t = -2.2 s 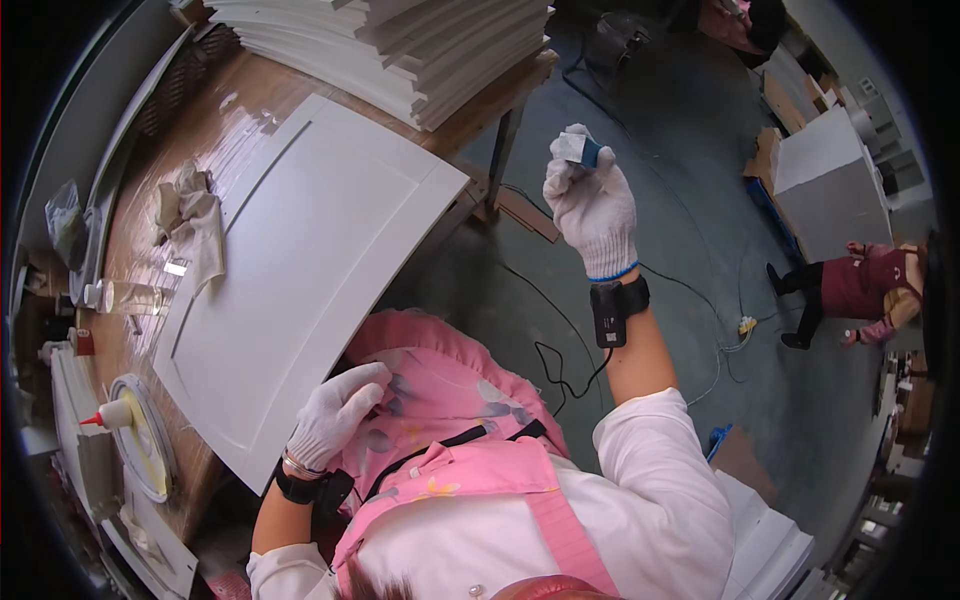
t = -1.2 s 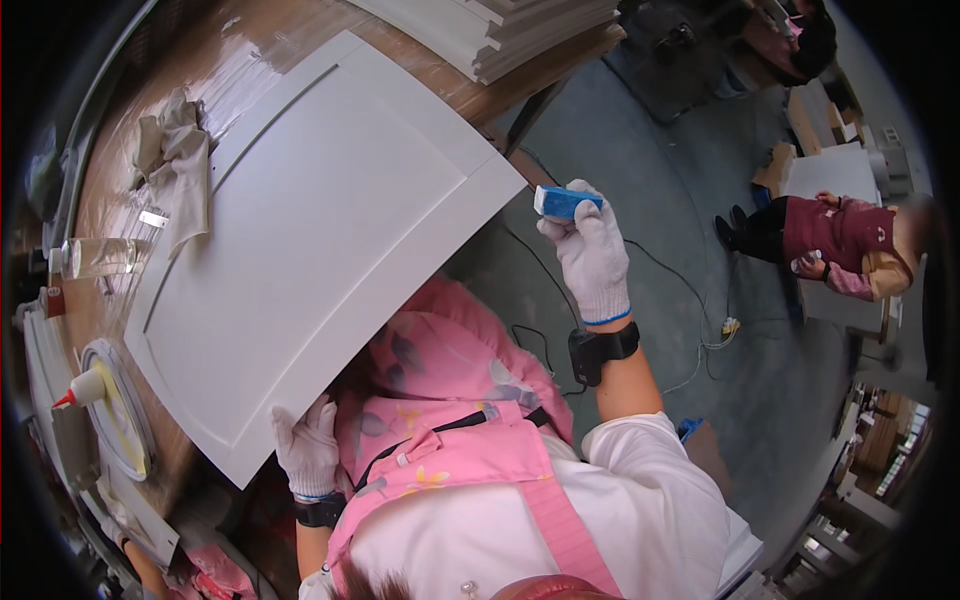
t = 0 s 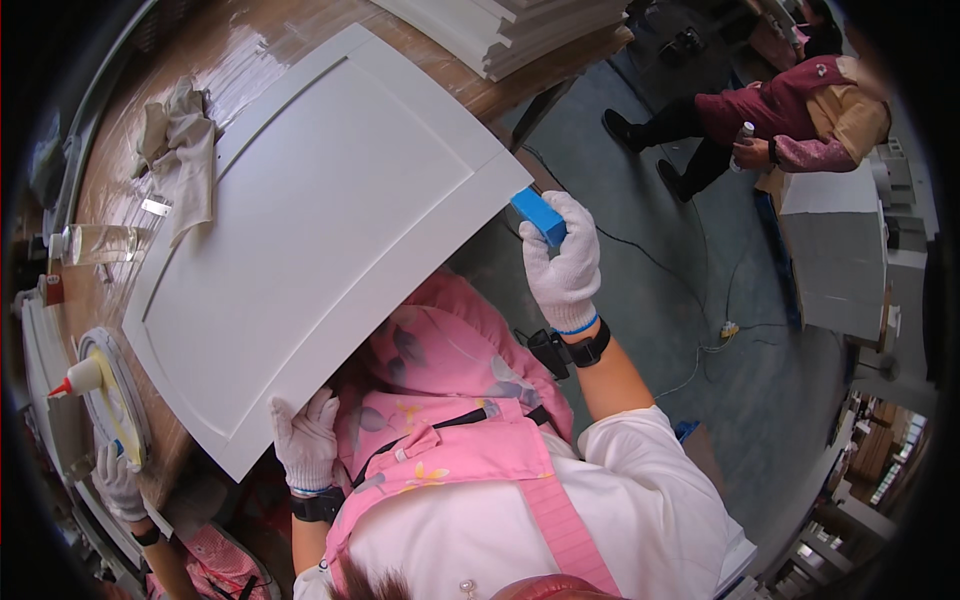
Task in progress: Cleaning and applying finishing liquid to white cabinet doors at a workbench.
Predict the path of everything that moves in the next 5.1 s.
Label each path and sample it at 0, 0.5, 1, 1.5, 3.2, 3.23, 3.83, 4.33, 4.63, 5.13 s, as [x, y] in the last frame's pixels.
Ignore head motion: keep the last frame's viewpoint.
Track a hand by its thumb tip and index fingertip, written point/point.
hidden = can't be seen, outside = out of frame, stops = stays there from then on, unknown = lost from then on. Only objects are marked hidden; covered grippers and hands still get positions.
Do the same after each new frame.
blue applicator block: [538, 216] [560, 196] [562, 196] [568, 191] [546, 203] [540, 205] [518, 212] [455, 263] [471, 241] [491, 227]
white cabinet door: [310, 234] [309, 234] [309, 234] [307, 237] [309, 251] [308, 251] [301, 255] stops
left hand: [269, 404]/[288, 379] [269, 403]/[287, 378] [268, 403]/[289, 378] [268, 402]/[290, 377] [280, 397]/[301, 376] [285, 391]/[307, 372] [271, 412]/[292, 386] [235, 461]/[239, 435] stops
right hand: [526, 224]/[559, 196] [542, 205]/[573, 184] [552, 201]/[584, 183] [550, 198]/[581, 177] [534, 208]/[562, 187] [528, 211]/[555, 189] [500, 221]/[524, 195] [450, 275]/[462, 242] [460, 259]/[474, 229] [479, 239]/[494, 211]

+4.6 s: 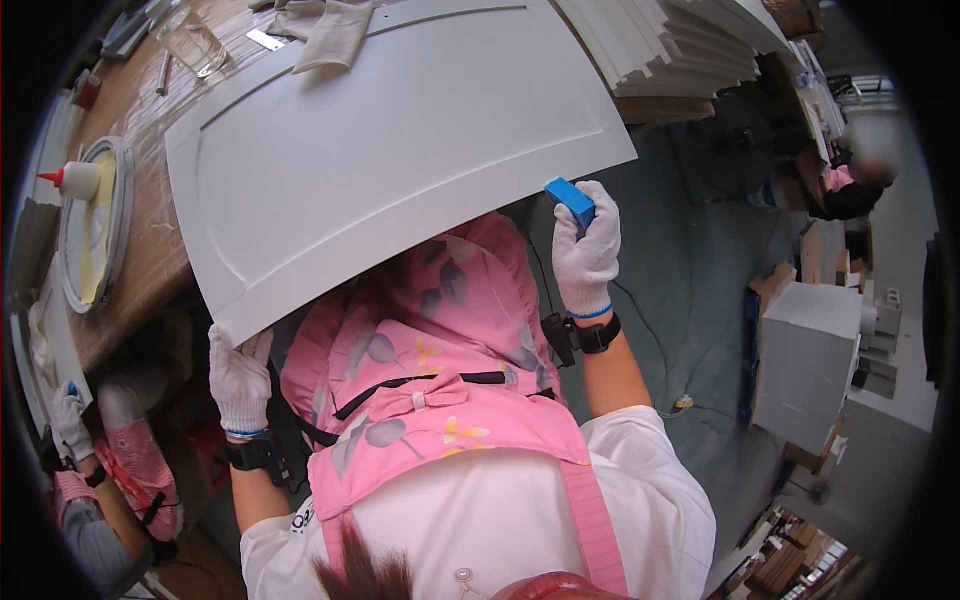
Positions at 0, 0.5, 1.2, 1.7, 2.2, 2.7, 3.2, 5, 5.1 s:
blue applicator block: [570, 201] [588, 198] [464, 238] [493, 225] [522, 214] [570, 210] [548, 219] [370, 280] [358, 286]
white cabinet door: [393, 150] [392, 149] [389, 147] [388, 146] [389, 145] [388, 146] [382, 146] [354, 150] [354, 149]
right hand: [551, 213]/[580, 192] [572, 205]/[598, 186] [467, 250]/[480, 220] [493, 239]/[510, 209] [519, 227]/[538, 199] [602, 204]/[560, 187] [531, 229]/[559, 197] [373, 291]/[358, 266] [370, 292]/[352, 269]

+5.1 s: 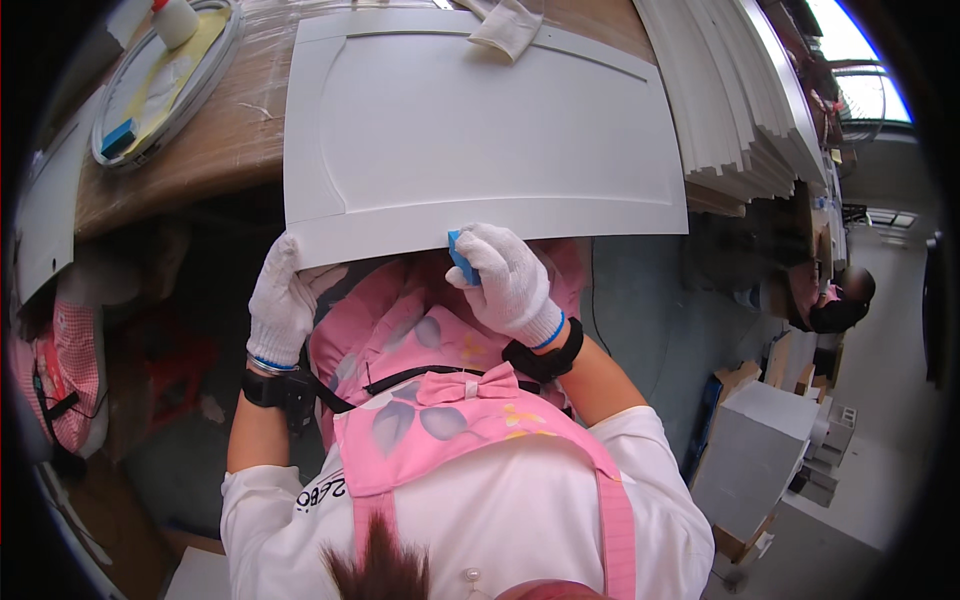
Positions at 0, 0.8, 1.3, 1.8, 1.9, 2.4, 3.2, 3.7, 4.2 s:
blue applicator block: [462, 256] [498, 251] [407, 139] [185, 48] [181, 50] [179, 57] [191, 53] [279, 22] [520, 154]
white cabinet door: [487, 135] [473, 129] [430, 99] [405, 144] [400, 138] [386, 136] [389, 137] [406, 130] [457, 126]
left hand: [281, 243]/[308, 226] [289, 246]/[315, 234] [298, 244]/[325, 234] [305, 254]/[344, 230] [306, 258]/[346, 231] [310, 265]/[352, 232] [312, 263]/[352, 235] [306, 265]/[340, 240] [282, 254]/[313, 233]
right hand: [463, 267]/[472, 238] [487, 260]/[495, 233] [415, 164]/[397, 95] [190, 48]/[174, 31] [189, 47]/[171, 34] [183, 55]/[161, 45] [199, 50]/[183, 32] outside/[277, 22] [545, 156]/[528, 135]

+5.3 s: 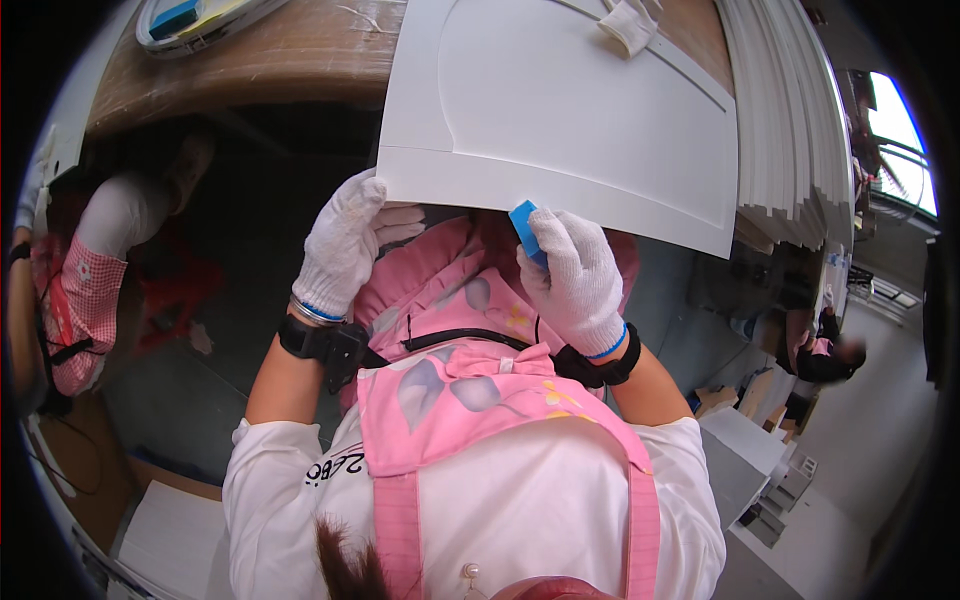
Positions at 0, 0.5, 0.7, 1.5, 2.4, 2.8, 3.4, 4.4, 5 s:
blue applicator block: [528, 229] [487, 222] [511, 227] [429, 202] [407, 206] [415, 208] [549, 221] [623, 243] [667, 182]
white cabinet door: [570, 108] [570, 105] [568, 105] [563, 104] [560, 98] [555, 106] [577, 111] [585, 128] [571, 105]
left hand: [365, 186]/[392, 177] [375, 185]/[400, 173] [373, 185]/[399, 173] [341, 176]/[404, 174] [321, 178]/[402, 180] [316, 180]/[397, 181] [298, 181]/[376, 180] [275, 179]/[335, 176] [300, 159]/[363, 160]
right hand: [529, 247]/[537, 212] [505, 240]/[496, 204] [522, 244]/[513, 210] [472, 259]/[424, 211] [446, 259]/[390, 229] [452, 260]/[404, 231] [550, 262]/[540, 227] [620, 262]/[635, 238] [688, 187]/[668, 153]

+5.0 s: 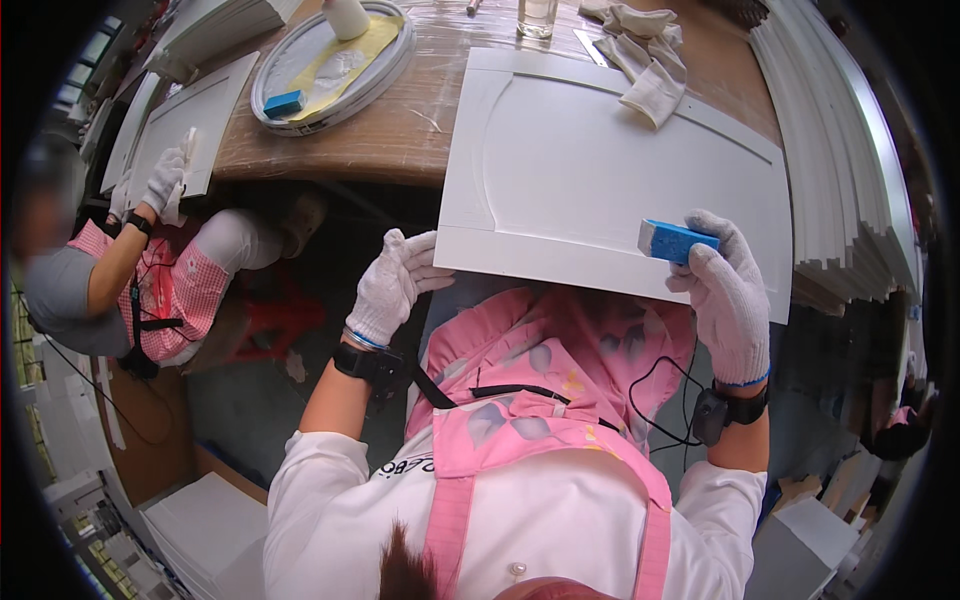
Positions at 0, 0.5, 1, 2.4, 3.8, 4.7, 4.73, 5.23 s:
blue applicator block: [678, 243] [375, 55] stops
off-white wiping cloth: [645, 60] [645, 60] [645, 60] [645, 60] [648, 17] [610, 283] [602, 283] [487, 289]
clear plastic bottle: [537, 15] [537, 15] [537, 15] [516, 16] outside stops
left hand: [383, 231]/[437, 236] [397, 250]/[454, 255] [386, 257]/[437, 258] [375, 258]/[418, 265] [399, 247]/[446, 251] [443, 214]/[476, 210] [443, 213]/[476, 209] [404, 201]/[486, 220]
right hand: [698, 244]/[684, 215] [385, 89]/[380, 54] [479, 23]/outside [493, 9]/[540, 3] [686, 23]/[680, 12] [536, 319]/[517, 286] [520, 320]/[500, 289] [517, 276]/[498, 228]

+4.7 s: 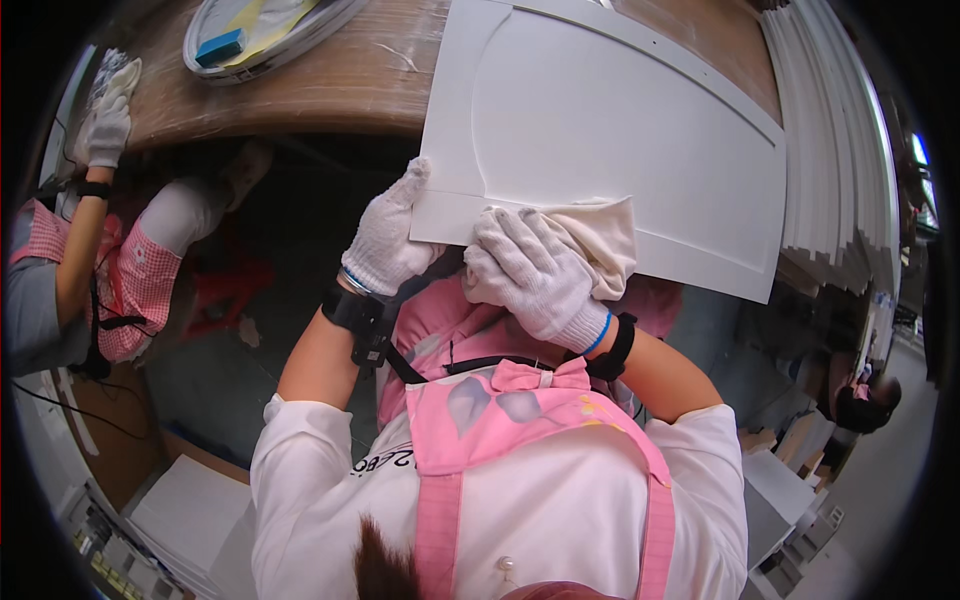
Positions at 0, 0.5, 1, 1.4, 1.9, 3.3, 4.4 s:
white cabinet door: [600, 142] [607, 148] [598, 147] [645, 166] [662, 169] [624, 146] [631, 173]
off-white wiping cloth: [588, 243] [466, 256] [616, 224] [382, 277] [685, 251] [763, 269] [424, 116]
left hand: [412, 161]/[450, 156] [366, 149]/[461, 167] [353, 181]/[459, 190] [354, 190]/[444, 198] [406, 185]/[429, 184] [418, 185]/[437, 182] [386, 223]/[404, 212]
right hand: [500, 283]/[479, 252] [506, 253]/[484, 192] [638, 246]/[669, 192] [425, 328]/[396, 304] [701, 279]/[728, 266] [775, 275]/[774, 253] [474, 113]/[470, 81]

